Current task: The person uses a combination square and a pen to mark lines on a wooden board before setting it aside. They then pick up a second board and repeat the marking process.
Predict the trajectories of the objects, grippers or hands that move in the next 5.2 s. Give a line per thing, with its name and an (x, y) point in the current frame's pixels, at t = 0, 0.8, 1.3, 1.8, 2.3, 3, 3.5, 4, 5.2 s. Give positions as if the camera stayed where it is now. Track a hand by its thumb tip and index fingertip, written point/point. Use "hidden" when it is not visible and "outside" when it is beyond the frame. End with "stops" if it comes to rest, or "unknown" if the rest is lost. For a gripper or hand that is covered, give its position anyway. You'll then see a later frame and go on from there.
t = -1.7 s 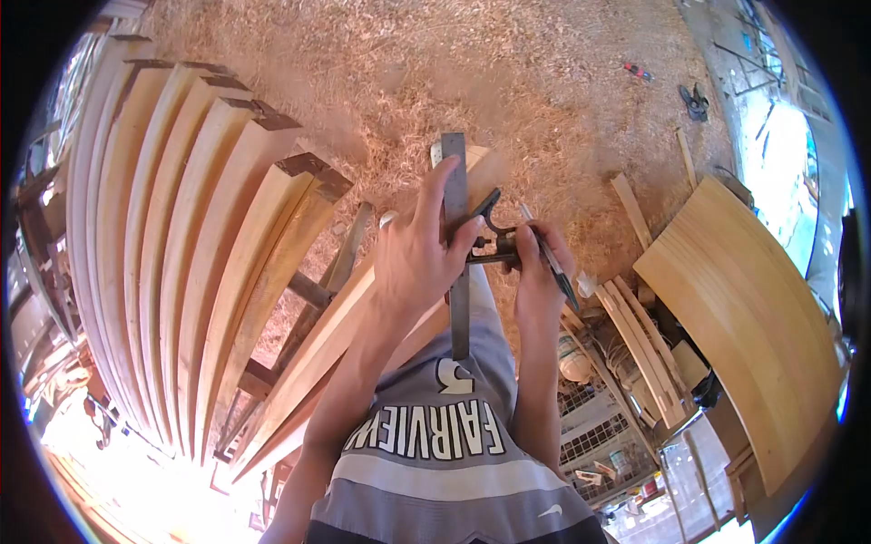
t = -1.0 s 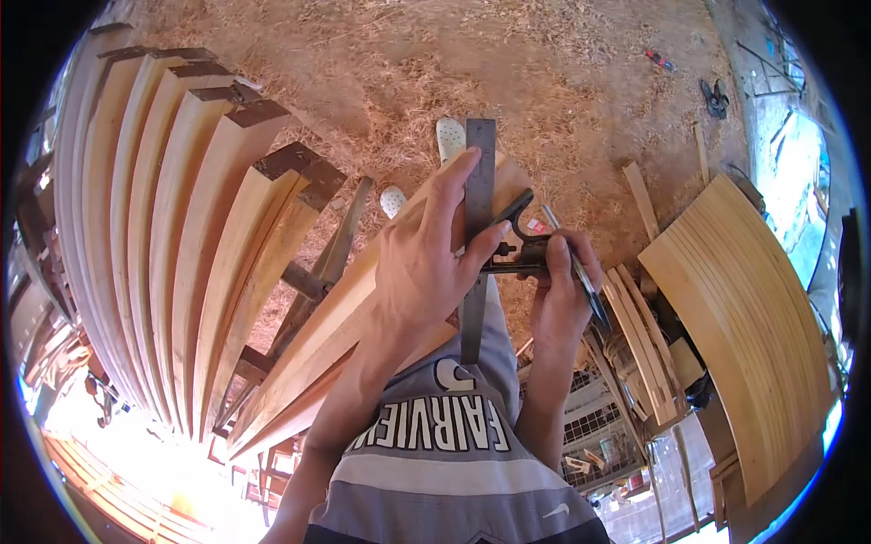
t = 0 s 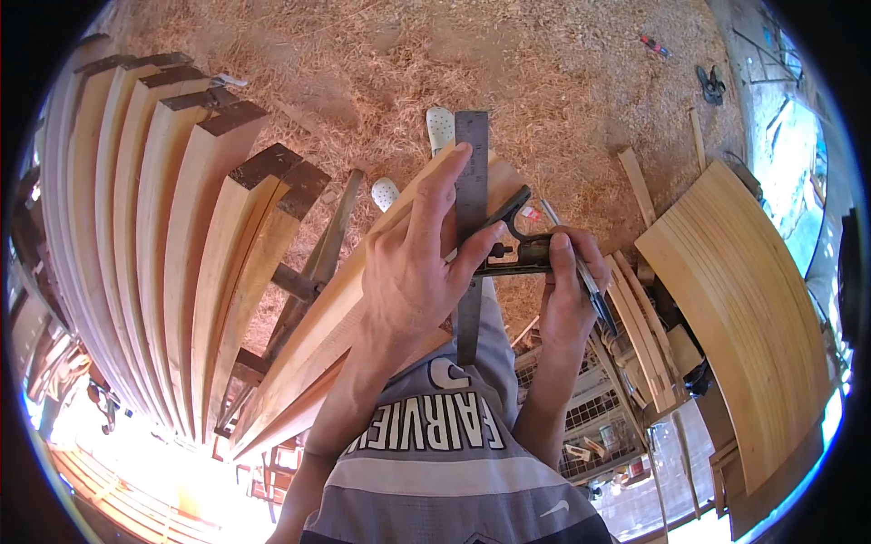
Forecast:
combination square with steel rule: (472, 228) (474, 230) (473, 227) (471, 226) (469, 226) (473, 228) (471, 226) (471, 228) (524, 247)
clear ballpoint pen with black cap: (581, 269) (564, 278) (558, 283) (578, 281) (589, 173) (645, 139) (590, 144) (547, 284) (578, 300)
left hand: (496, 230)/(460, 151) (491, 231)/(433, 162) (492, 226)/(439, 176) (485, 221)/(446, 177) (488, 222)/(438, 176) (494, 218)/(439, 172) (493, 220)/(436, 174) (489, 227)/(429, 168) (437, 283)/(428, 199)
right hand: (558, 234)/(545, 235) (526, 228)/(531, 220) (518, 234)/(525, 224) (529, 234)/(530, 227) (517, 188)/(531, 203) (549, 129)/(543, 149) (515, 172)/(515, 181) (519, 213)/(525, 214) (545, 234)/(551, 252)

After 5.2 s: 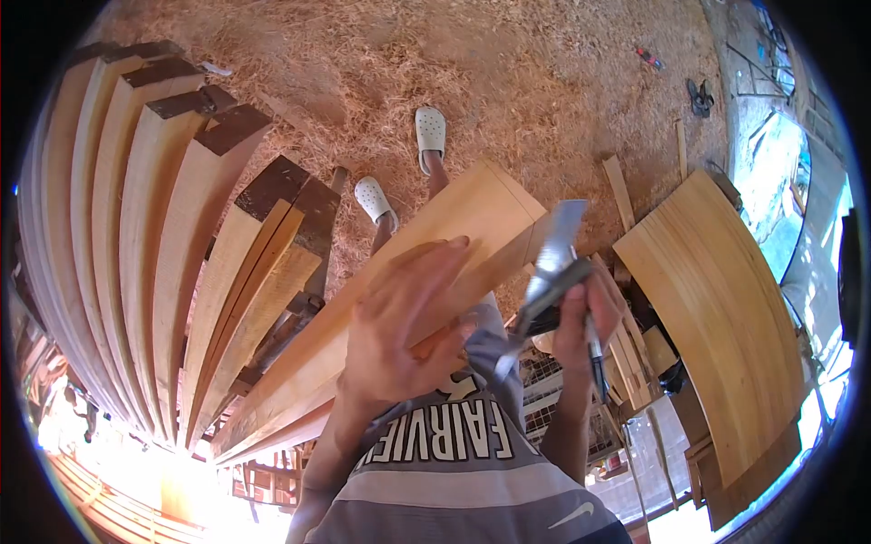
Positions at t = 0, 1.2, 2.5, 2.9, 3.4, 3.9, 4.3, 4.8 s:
combination square with steel rule: (544, 286) (505, 269) (506, 271) stops
clear ballpoint pen with black cap: (592, 337) (567, 328) (564, 314) (563, 314) (618, 319) (592, 321) (594, 317) (621, 322)
left hand: (465, 323)/(467, 245) (512, 280)/(505, 210) (509, 278)/(503, 206) (510, 279)/(503, 208) (508, 283)/(499, 209) (510, 279)/(504, 207) stops
right hand: (568, 277)/(567, 289) (536, 260)/(550, 279) (546, 264)/(552, 257) (546, 264)/(553, 263) (594, 281)/(597, 266) (558, 275)/(566, 263) (556, 275)/(564, 262) (574, 280)/(582, 267)

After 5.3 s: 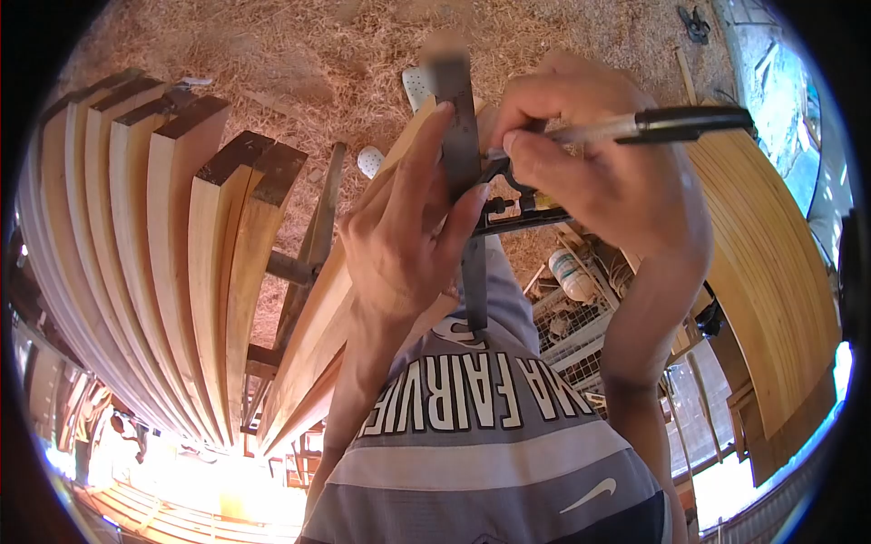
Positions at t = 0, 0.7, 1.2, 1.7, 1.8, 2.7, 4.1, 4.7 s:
combination square with steel rule: (465, 184) (465, 187) (473, 185) (558, 201) (663, 251) (465, 386) (481, 324) (472, 320)
clear ballpoint pen with black cap: (619, 129) (534, 87) (720, 34) (668, 277) (709, 357) (435, 418) (448, 399) (446, 395)
left hand: (470, 187)/(439, 108) (472, 182)/(436, 106) (468, 183)/(438, 105) (472, 231)/(438, 148) (510, 300)/(507, 235) (446, 179)/(428, 150) (440, 184)/(420, 174) (455, 191)/(434, 185)
right hand: (517, 149)/(517, 141) (490, 151)/(504, 149) (521, 25)/(521, 30) (617, 208)/(601, 201) (712, 283)/(698, 266) (421, 407)/(464, 402) (441, 387)/(462, 380) (416, 389)/(472, 382)

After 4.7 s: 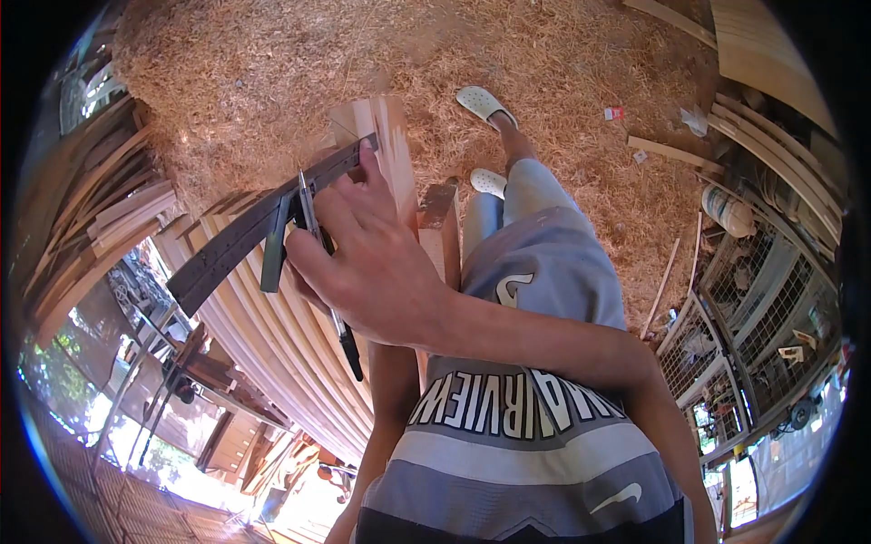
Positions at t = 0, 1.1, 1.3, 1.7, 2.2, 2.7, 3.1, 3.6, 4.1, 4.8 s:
combination square with steel rule: (278, 209) (287, 197) (291, 198) (289, 234) (243, 237) (241, 220) (248, 220) stops
clear ballpoint pen with black cap: (327, 272) (484, 123) (473, 103) (464, 95) (442, 96) (437, 94) (424, 97) (416, 102) (417, 102) (434, 95)
left hand: (390, 160)/(380, 165) (370, 145)/(356, 147) (365, 146)/(362, 154) (370, 149)/(365, 156) (357, 147)/(340, 158) (350, 148)/(336, 157) (347, 150)/(332, 156) (348, 151)/(335, 158) (350, 150)/(336, 158) (347, 157)/(333, 158)
right hand: (305, 267)/(317, 251) (438, 119)/(429, 114) (431, 103)/(423, 101) (427, 111)/(418, 109) (405, 109)/(398, 109) (398, 110)/(394, 113) (393, 116)/(383, 117) (387, 125)/(377, 126) (386, 123)/(378, 125) (404, 122)/(406, 117)

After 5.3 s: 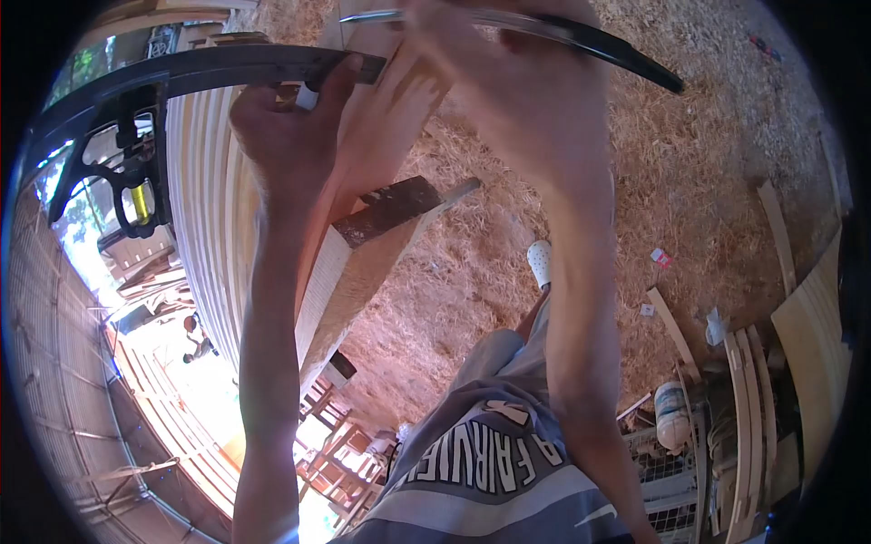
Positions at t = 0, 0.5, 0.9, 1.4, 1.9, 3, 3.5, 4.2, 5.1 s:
combination square with steel rule: (136, 84) (138, 87) (145, 95) (221, 229) (283, 407) (206, 298) (212, 299) (343, 245) (361, 241)
clear ballpoint pen with black cap: (524, 24) (494, 64) (547, 38) (662, 338) (329, 56) (154, 131) (194, 349) (462, 276) (472, 272)
long pale wooden board: (347, 170) (347, 170) (347, 170) (347, 170) (273, 305) (220, 301) (265, 189) stops
left hand: (354, 61)/(329, 64) (344, 71)/(323, 64) (351, 70)/(331, 69) (312, 220)/(285, 190) (307, 407)/(305, 398) (247, 363)/(243, 359) (249, 332)/(246, 303) (335, 216)/(336, 204) (349, 245)/(348, 199)
right hand: (400, 27)/(395, 23) (421, 62)/(421, 61) (492, 24)/(474, 21) (635, 302)/(601, 258) (318, 111)/(319, 71) (156, 180)/(185, 144) (190, 342)/(195, 332) (422, 249)/(438, 242) (420, 249)/(431, 250)

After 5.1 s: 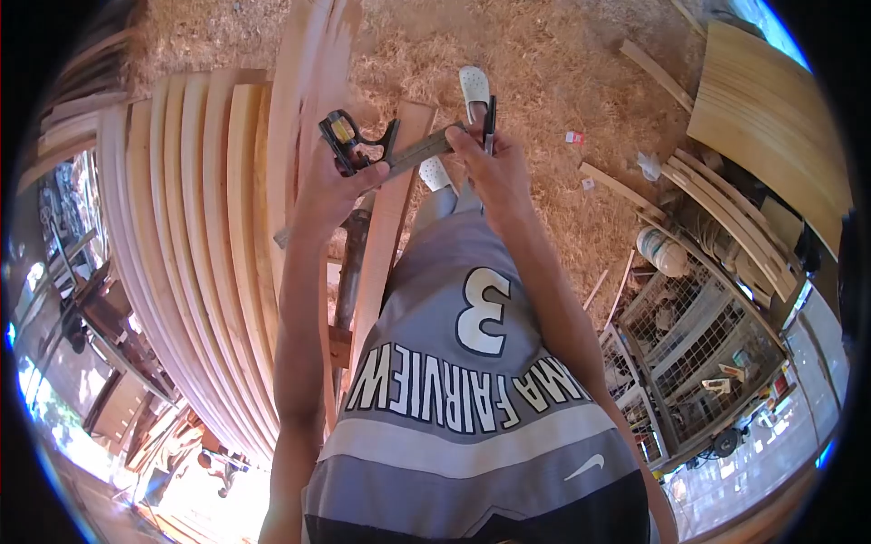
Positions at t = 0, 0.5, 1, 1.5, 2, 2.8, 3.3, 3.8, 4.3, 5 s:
clear ballpoint pen with black cap: (489, 133) (494, 126) (498, 123) (499, 128) (502, 130) (545, 79) (495, 80) (520, 60) (481, 73) (454, 80)
right hand: (449, 134)/(450, 142) (455, 120)/(458, 134) (456, 117)/(455, 122) (460, 121)/(460, 127) (465, 125)/(461, 131) (519, 81)/(512, 72) (448, 103)/(453, 98) (467, 88)/(471, 78) (442, 102)/(446, 97) (415, 119)/(419, 106)

